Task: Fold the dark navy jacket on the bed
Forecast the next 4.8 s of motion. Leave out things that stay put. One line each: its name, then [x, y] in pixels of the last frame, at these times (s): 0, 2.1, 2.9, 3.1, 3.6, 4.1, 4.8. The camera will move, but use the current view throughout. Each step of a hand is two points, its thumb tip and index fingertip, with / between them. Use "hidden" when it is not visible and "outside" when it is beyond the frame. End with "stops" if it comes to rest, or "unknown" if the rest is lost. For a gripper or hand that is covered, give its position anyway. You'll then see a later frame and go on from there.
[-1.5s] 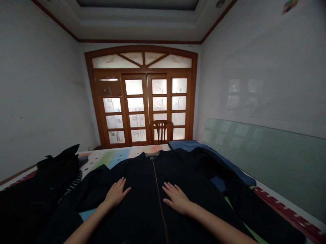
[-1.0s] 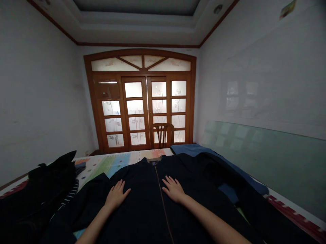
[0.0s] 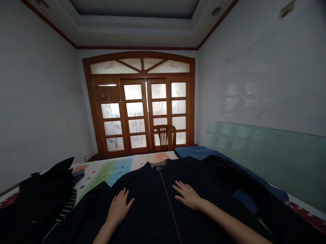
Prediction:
dark navy zip jacket: [167, 205] hidden [171, 211] [171, 211] [166, 217] [167, 217] [167, 210]
left hand: [133, 199]/[128, 192] [132, 200]/[128, 192] [131, 190]/[129, 187] [139, 203]/[137, 210] [124, 234]/[137, 210] [123, 214]/[130, 204] [168, 242]/[158, 210]

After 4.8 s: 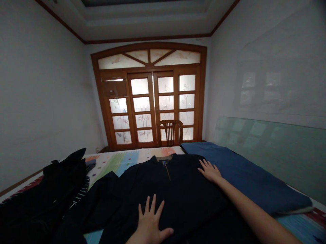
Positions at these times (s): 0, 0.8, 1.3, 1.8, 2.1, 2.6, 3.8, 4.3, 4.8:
dark navy zip jacket: [171, 202] [171, 202] [173, 206] [181, 215] [191, 226] [184, 216] [175, 198] [169, 197] [162, 200]
left hand: [173, 232]/[163, 202] [152, 223]/[151, 203] outside unknown
right hand: [199, 168]/[200, 160] [190, 189]/[189, 179] [191, 188]/[190, 179] [193, 188]/[190, 180] [190, 187]/[183, 180] [241, 194]/[219, 191] [234, 208]/[220, 197] [213, 234]/[200, 215] [198, 233]/[186, 215]

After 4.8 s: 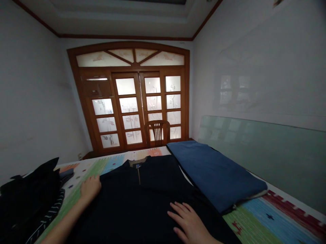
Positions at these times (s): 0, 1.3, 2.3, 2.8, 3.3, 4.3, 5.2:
dark navy zip jacket: [145, 203] [143, 206] [141, 198] [141, 196] [140, 203] [138, 205] [140, 206]
left hand: [97, 182]/[99, 180] [108, 189]/[110, 178] [105, 180]/[105, 172] [105, 178]/[108, 171] [94, 181]/[100, 179] [107, 188]/[109, 192] [120, 182]/[121, 177]
right hand: [177, 232]/[167, 215] [167, 179]/[171, 176] [167, 165]/[168, 159] [166, 163]/[163, 159] [172, 167]/[169, 167] [157, 171]/[156, 174] [148, 173]/[149, 169]

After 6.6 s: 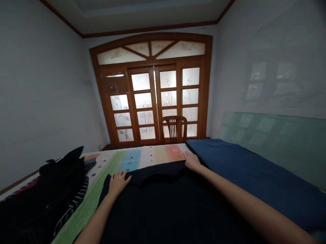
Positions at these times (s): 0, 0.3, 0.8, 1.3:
left hand: [130, 177]/[127, 172] [130, 177]/[127, 172] [129, 177]/[126, 171] [138, 180]/[137, 172]
right hand: [185, 160]/[179, 155] [147, 168]/[147, 163] [147, 181]/[149, 170] [151, 177]/[152, 166]

